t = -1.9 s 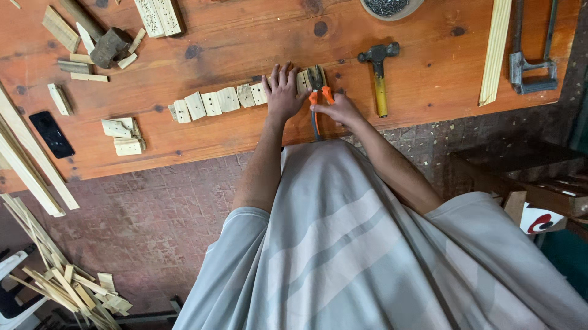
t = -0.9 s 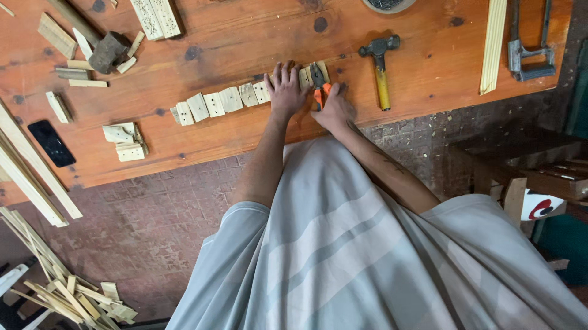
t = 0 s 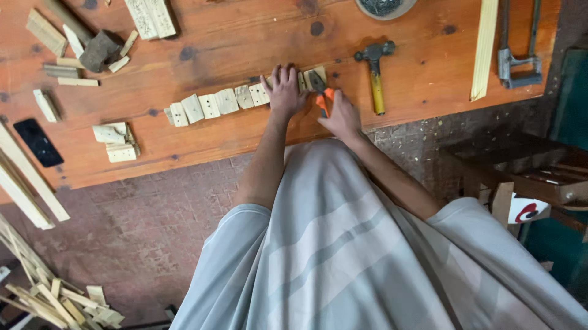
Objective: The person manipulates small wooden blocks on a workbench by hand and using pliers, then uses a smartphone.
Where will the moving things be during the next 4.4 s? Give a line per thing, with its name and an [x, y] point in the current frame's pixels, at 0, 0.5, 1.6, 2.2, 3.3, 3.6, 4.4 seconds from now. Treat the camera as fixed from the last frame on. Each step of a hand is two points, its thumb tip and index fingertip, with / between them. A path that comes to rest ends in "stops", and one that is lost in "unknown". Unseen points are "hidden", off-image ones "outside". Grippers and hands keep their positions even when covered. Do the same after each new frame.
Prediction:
orange-handled pliers: [322, 94] [323, 91] [336, 93] [340, 80] outside [386, 26] [346, 96]
small square wooden block: [316, 77] [318, 79] [318, 77] [319, 55] [281, 92] [251, 96] [109, 142]
left hand: [309, 93]/[297, 75] [310, 85]/[306, 80] [327, 86]/[315, 61] [324, 51]/[327, 44] [295, 92]/[283, 94] [254, 95]/[251, 94] [114, 148]/[109, 151]
right hand: [321, 119]/[334, 97] [321, 117]/[335, 95] [333, 119]/[336, 100] [332, 106]/[342, 91] [395, 4]/[399, 6] [383, 24]/[382, 36] [340, 88]/[347, 108]

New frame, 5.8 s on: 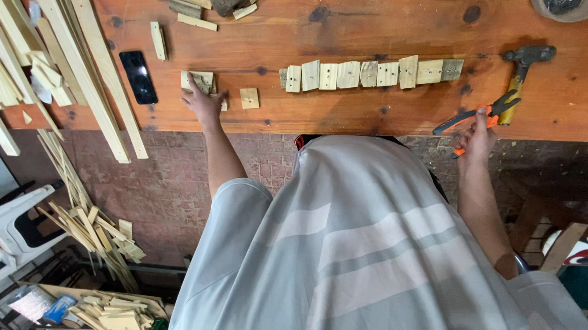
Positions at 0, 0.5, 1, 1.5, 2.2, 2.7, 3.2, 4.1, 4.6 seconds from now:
orange-handled pliers: [484, 115] [470, 112] [450, 101] [469, 97] [470, 92] [461, 100] outside [520, 98] [482, 105]
small pale wooden block: [429, 72] [429, 72] [429, 72] [429, 72] [429, 72] [426, 82] [429, 84] [284, 101] [249, 97]
left hand: [225, 91]/[189, 75] [230, 98]/[193, 81] [411, 124]/[408, 120] [403, 116]/[400, 116] [420, 79]/[420, 63] [424, 79]/[429, 61] [433, 100]/[443, 63] [302, 98]/[278, 101] [253, 91]/[229, 90]
right hand: [482, 109]/[477, 130] [446, 107]/[453, 112] [411, 109]/[426, 115] [417, 114]/[444, 102] [420, 118]/[446, 102] [425, 123]/[447, 109] [533, 50]/[527, 47] [478, 98]/[484, 97] [461, 108]/[499, 106]

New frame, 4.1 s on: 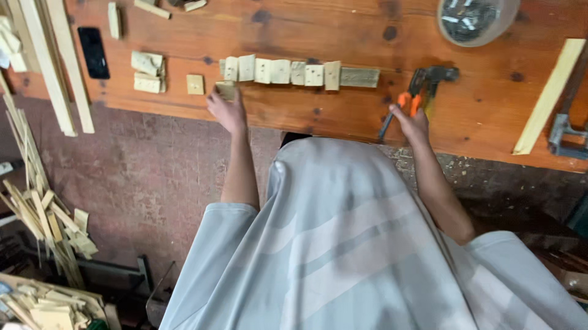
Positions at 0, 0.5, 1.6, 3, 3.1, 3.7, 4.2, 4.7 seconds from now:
orange-handled pliers: [409, 99] [402, 113] [349, 104] stops
small pale wooden block: [225, 90] [194, 84] hidden hidden hidden hidden hidden hidden
black smartphone: [94, 53] [94, 53] [100, 64] [84, 61] [79, 60] [96, 71] [97, 73] [104, 72]
left hand: [237, 86]/[216, 87] [196, 76]/[174, 73] [128, 71]/[111, 74] [125, 76]/[105, 75] [109, 78]/[101, 73] [64, 73]/[78, 65] [89, 74]/[72, 54] [81, 69]/[81, 52]
right hand: [393, 105]/[403, 106] [389, 118]/[419, 118] [129, 88]/[127, 74] [85, 55]/[85, 43] [76, 47]/[76, 37] [104, 53]/[106, 62] [104, 52]/[113, 70] [120, 85]/[122, 85]

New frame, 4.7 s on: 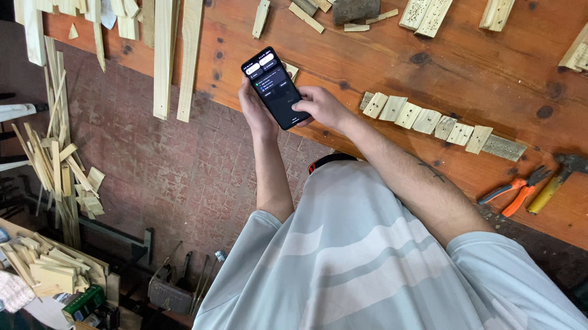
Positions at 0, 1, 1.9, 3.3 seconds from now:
black smartphone: [276, 89] [278, 87] [220, 71] [310, 89]
left hand: [253, 80]/[253, 58] [253, 75]/[265, 59] [197, 60]/[223, 51] [278, 71]/[334, 71]
right hand: [290, 108]/[288, 106] [299, 91]/[292, 100] [367, 143]/[368, 145] [329, 114]/[326, 115]

